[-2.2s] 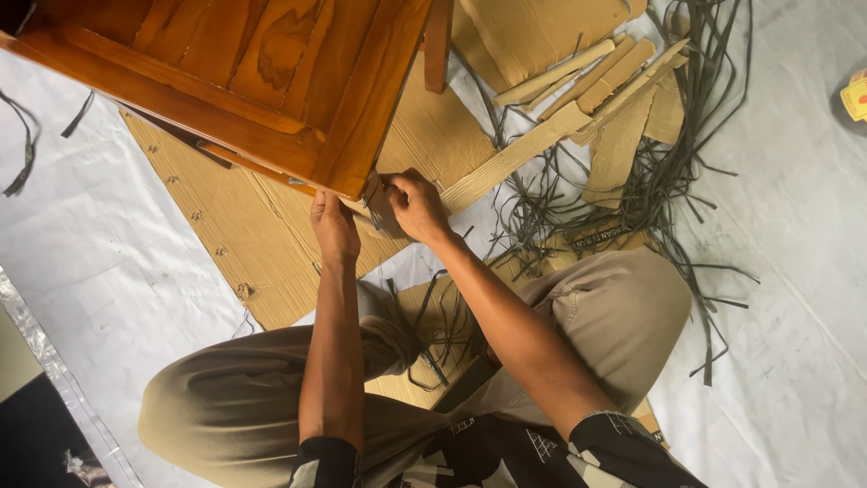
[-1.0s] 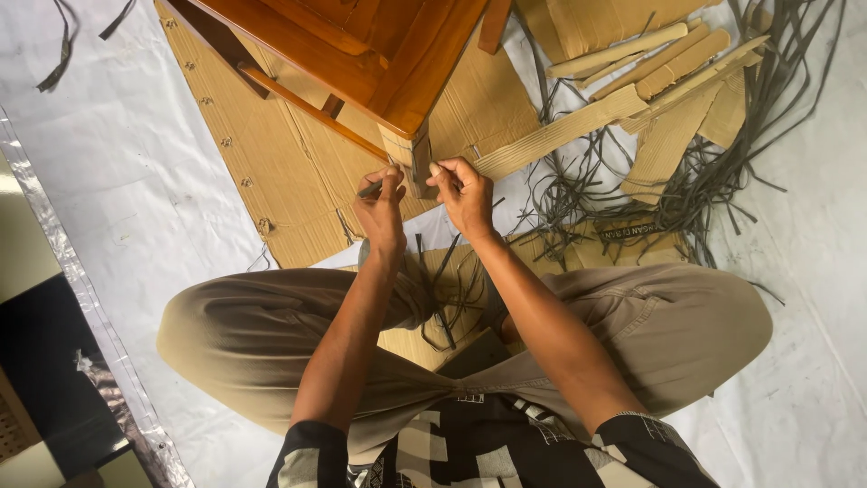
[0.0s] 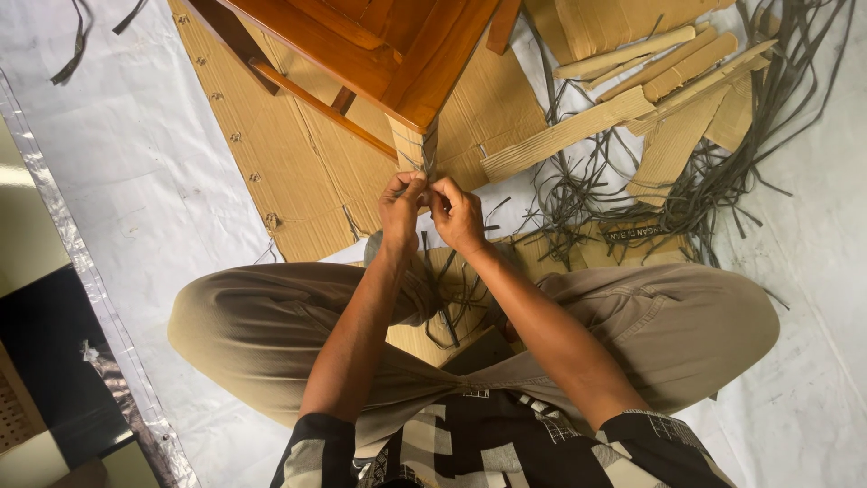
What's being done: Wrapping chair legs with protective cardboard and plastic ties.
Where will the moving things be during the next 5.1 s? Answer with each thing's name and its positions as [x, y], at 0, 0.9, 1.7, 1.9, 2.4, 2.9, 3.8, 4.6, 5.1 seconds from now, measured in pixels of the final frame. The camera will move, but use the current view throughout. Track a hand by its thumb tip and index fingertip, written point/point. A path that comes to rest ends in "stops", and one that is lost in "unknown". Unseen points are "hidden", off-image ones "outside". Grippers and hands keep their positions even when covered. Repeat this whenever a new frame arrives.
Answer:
left hand: [424, 175]/[424, 176] [428, 178]/[430, 183] [422, 196]/[423, 184] [417, 195]/[420, 186] [407, 174]/[407, 177] [384, 163]/[401, 163] [409, 176]/[405, 180] [405, 165]/[415, 169] [409, 172]/[412, 173]
right hand: [431, 192]/[426, 194] [422, 173]/[421, 166] [425, 177]/[422, 172] [428, 178]/[422, 174] [421, 177]/[420, 178] [421, 176]/[423, 179] [424, 183]/[414, 172] [423, 178]/[418, 173] [422, 172]/[420, 167]

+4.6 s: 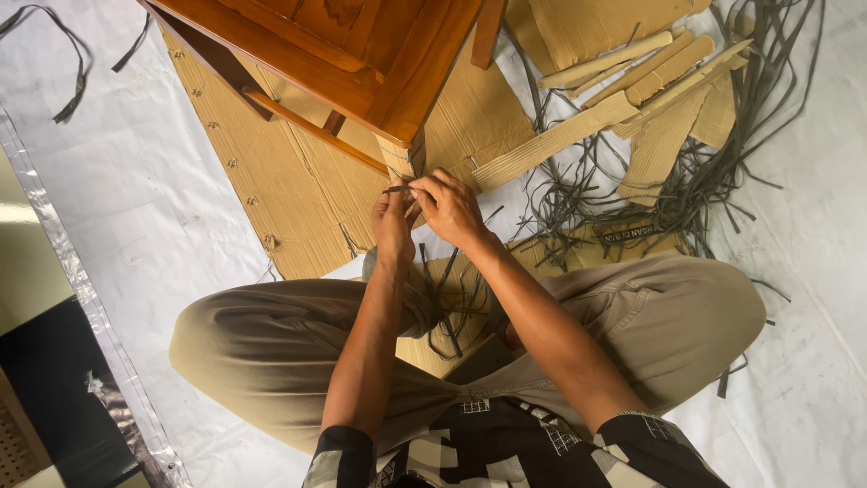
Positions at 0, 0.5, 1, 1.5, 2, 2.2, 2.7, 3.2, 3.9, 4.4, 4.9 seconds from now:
left hand: [397, 181]/[407, 184] [401, 187]/[404, 188] [404, 188]/[403, 180] [410, 192]/[407, 193] [402, 187]/[400, 187] [398, 184]/[397, 183] [392, 182]/[390, 182] [401, 203]/[400, 204] [395, 203]/[400, 195] [402, 208]/[415, 197] [381, 189]/[392, 183]
right hand: [414, 192]/[410, 188] [413, 187]/[411, 183] [414, 189]/[409, 185] [418, 192]/[414, 188] [427, 187]/[426, 184] [429, 188]/[427, 185] [428, 196]/[427, 197] [435, 179]/[432, 176] stops

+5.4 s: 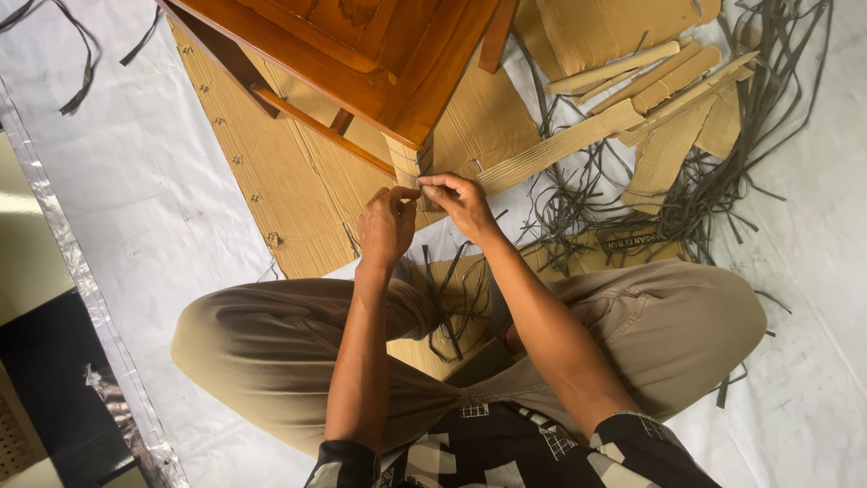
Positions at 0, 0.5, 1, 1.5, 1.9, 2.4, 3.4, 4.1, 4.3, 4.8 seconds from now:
left hand: [412, 205]/[418, 202] [400, 180]/[411, 189] [413, 185]/[413, 188] [416, 187]/[418, 186] [418, 191]/[419, 190] [419, 190]/[418, 183] [415, 174]/[413, 175] [424, 183]/[417, 185] stops
right hand: [427, 190]/[422, 181] [426, 189]/[418, 183] [429, 191]/[419, 183] [427, 186]/[426, 181] [427, 190]/[421, 181] [428, 188]/[421, 179] [433, 191]/[442, 182] [426, 198]/[429, 195] [422, 200]/[423, 198] [416, 203]/[417, 205]

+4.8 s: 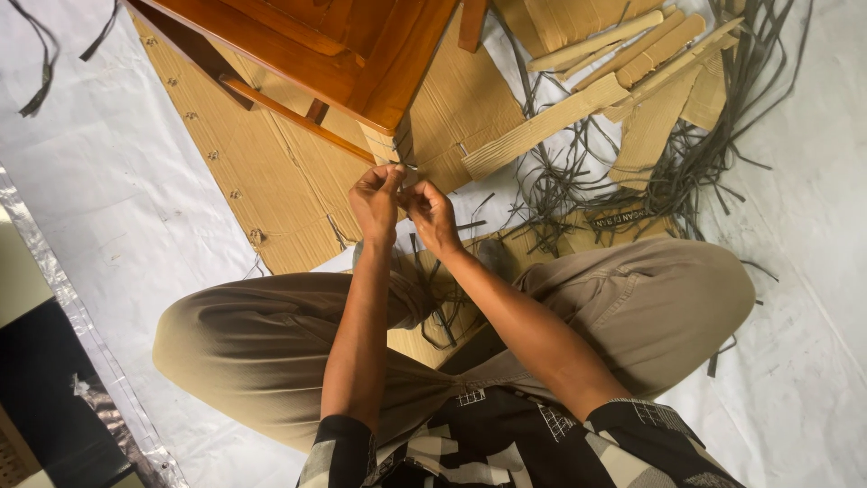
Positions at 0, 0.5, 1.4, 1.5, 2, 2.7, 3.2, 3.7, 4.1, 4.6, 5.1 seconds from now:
black plastic tie: hidden hidden [548, 217] [548, 209] [463, 219] [429, 212] [416, 190] [398, 142] [408, 158] [402, 185] [404, 198]
left hand: [401, 168]/[401, 172] [402, 175]/[394, 187] [465, 255]/[460, 254] [465, 253]/[460, 253] [462, 213]/[463, 224] [435, 212]/[432, 216] [371, 180]/[375, 186] [368, 146]/[372, 126] [367, 159]/[367, 160] [382, 189]/[385, 190] [399, 192]/[401, 192]
right hand: [396, 194]/[397, 195] [417, 207]/[424, 205] [541, 225]/[549, 218] [544, 218]/[545, 211] [465, 229]/[464, 220] [439, 226]/[436, 205] [458, 184]/[459, 186] [417, 132]/[412, 134] [420, 149]/[420, 149] [422, 179]/[420, 176] [403, 212]/[399, 212]

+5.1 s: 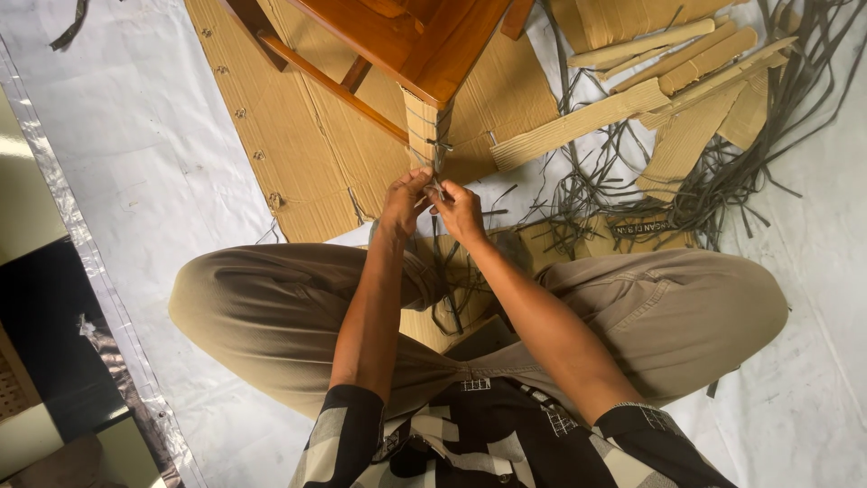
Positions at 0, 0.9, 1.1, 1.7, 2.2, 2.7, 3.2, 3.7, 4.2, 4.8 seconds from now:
left hand: [429, 172]/[430, 173] [431, 180]/[429, 176] [429, 183]/[426, 174] [425, 179]/[423, 180] [428, 181]/[426, 183] [428, 181]/[427, 184] [394, 159]/[423, 164] [423, 166]/[425, 170] [428, 178]/[428, 164] [428, 177]/[424, 175]
right hand: [431, 193]/[428, 193] [439, 187]/[437, 177] [439, 185]/[434, 178] [440, 183]/[431, 181] [433, 179]/[435, 181] [434, 174]/[436, 179] [436, 175]/[437, 172] [434, 174]/[441, 170] [436, 176]/[433, 170] [444, 172]/[443, 166]

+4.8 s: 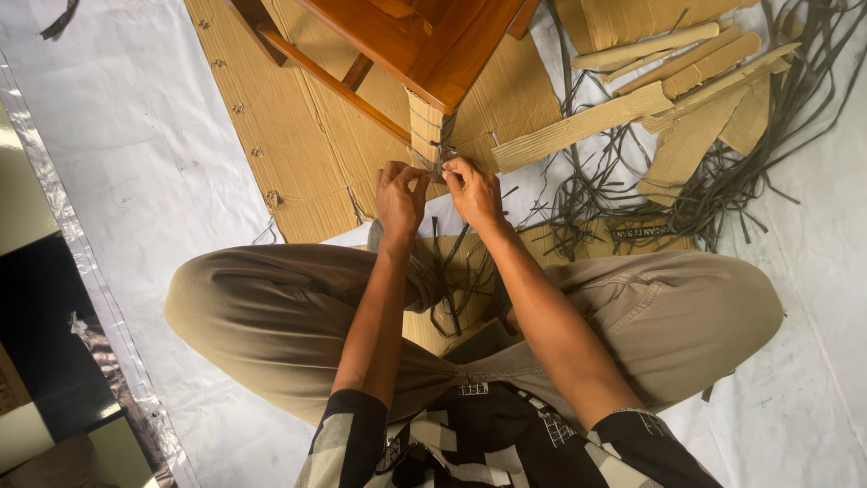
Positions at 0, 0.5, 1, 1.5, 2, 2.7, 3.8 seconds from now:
left hand: [429, 178]/[425, 176] [421, 170]/[418, 171] [419, 164]/[417, 164] [419, 173]/[423, 170] [426, 183]/[431, 180] [416, 174]/[418, 170] [416, 157]/[426, 164]

